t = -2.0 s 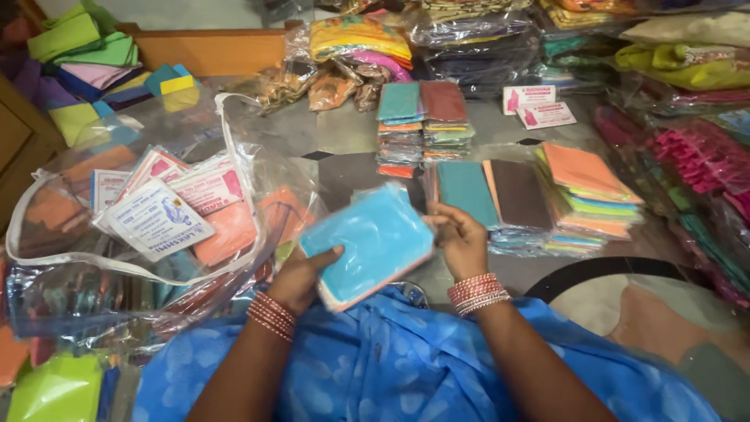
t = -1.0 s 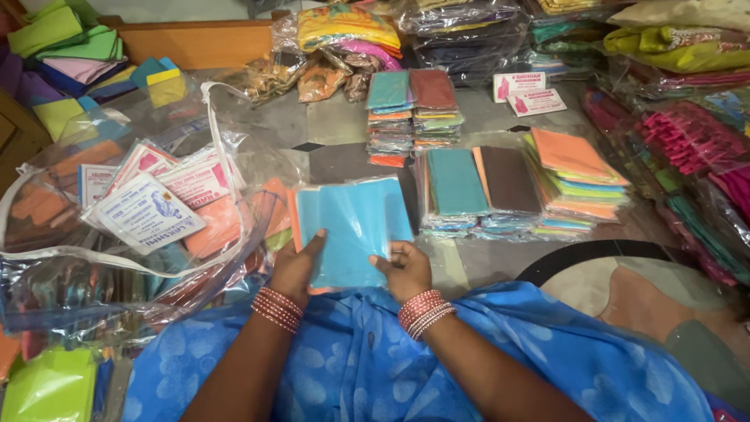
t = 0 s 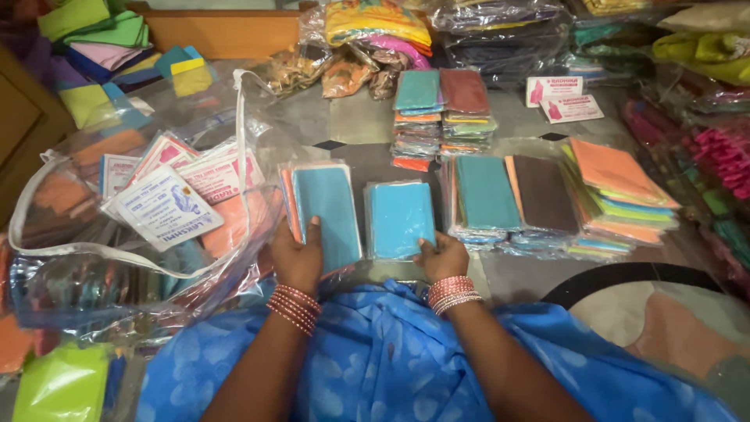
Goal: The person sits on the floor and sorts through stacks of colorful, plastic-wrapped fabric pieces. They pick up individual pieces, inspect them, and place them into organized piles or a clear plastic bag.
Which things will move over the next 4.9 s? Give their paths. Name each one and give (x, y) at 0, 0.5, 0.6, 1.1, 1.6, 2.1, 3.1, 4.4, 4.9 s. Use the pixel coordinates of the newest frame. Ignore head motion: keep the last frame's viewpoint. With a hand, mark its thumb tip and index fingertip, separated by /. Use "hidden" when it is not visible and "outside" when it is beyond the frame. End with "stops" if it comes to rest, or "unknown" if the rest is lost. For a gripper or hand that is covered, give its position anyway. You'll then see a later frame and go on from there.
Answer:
teal fabric packet with white edge: (327, 217) (328, 216) (328, 216) (327, 215) (326, 217) (346, 217) (394, 192) (399, 216) (397, 216)
left hand: (316, 219)/(306, 213) (317, 218)/(309, 214) (317, 218)/(309, 214) (317, 217)/(308, 211) (314, 219)/(307, 215) (330, 220)/(332, 217) (329, 216)/(329, 202) (325, 217)/(321, 201) (327, 219)/(323, 205)
right hand: (420, 241)/(421, 234) (416, 246)/(432, 221) (416, 245)/(432, 219) (417, 237)/(433, 212) (437, 230)/(434, 210) (401, 225)/(402, 220) (414, 225)/(425, 221) (410, 245)/(439, 233) (405, 245)/(435, 238)

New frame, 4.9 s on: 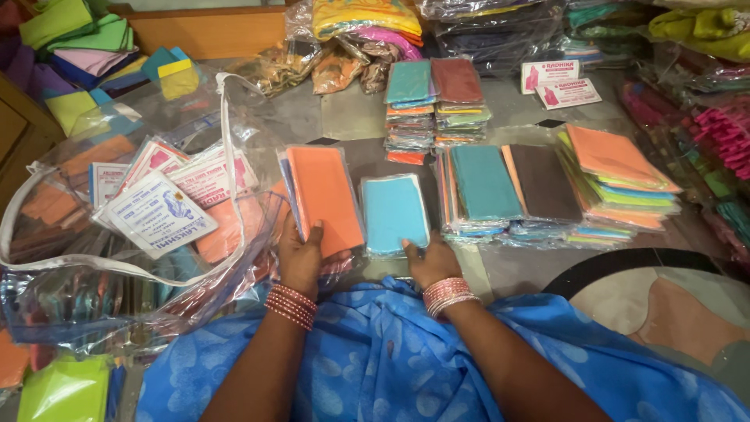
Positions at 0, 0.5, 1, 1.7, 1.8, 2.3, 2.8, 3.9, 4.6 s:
orange fabric packet: (325, 199) (345, 201) (376, 181) (345, 192) (345, 191) (311, 184) (313, 186) (410, 158) (396, 210)
lavender-blue fabric packet: hidden (297, 188) (313, 194) (394, 183) (395, 182) (404, 213) (398, 212) (396, 229) hidden
lavender-blue fabric packet with white edge: hidden hidden hidden (301, 196) (301, 197) (277, 197) (279, 198) (320, 192) (316, 192)
left hand: (321, 220)/(317, 206) (331, 225)/(330, 207) (317, 213)/(322, 208) (336, 219)/(331, 211) (330, 216)/(327, 208) (306, 213)/(301, 205) (310, 212)/(301, 205) (303, 212)/(315, 212) (297, 209)/(306, 200)
right hand: (404, 242)/(434, 234) (376, 247)/(390, 234) (412, 225)/(418, 208) (392, 229)/(410, 233) (399, 223)/(407, 228) (421, 239)/(423, 231) (420, 237)/(428, 218) (433, 218)/(428, 200) (424, 233)/(429, 233)

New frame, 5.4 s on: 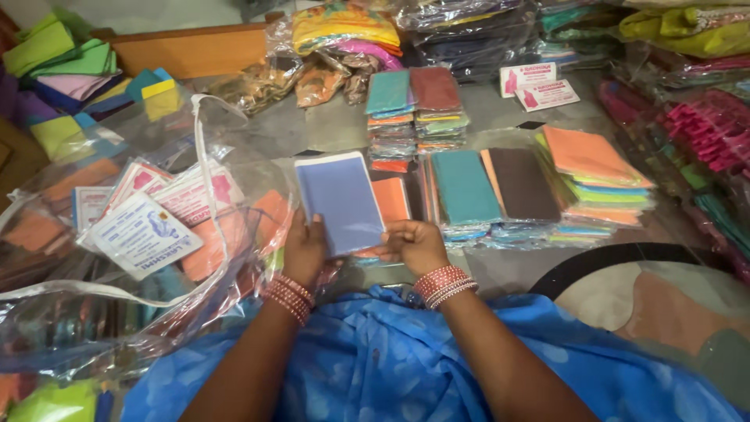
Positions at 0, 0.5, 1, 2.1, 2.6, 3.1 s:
lavender-blue fabric packet with white edge: (340, 204) (379, 217) (381, 218) (389, 204) (382, 202) (382, 202)
left hand: (320, 214)/(321, 204) (359, 229)/(342, 203) (362, 223)/(326, 221) (362, 197)/(361, 199) (135, 194)/(143, 183) (203, 256)/(187, 238)
right hand: (390, 240)/(385, 229) (414, 244)/(414, 240) (398, 251)/(418, 255) (384, 255)/(428, 250) (305, 265)/(337, 221) (169, 239)/(170, 208)

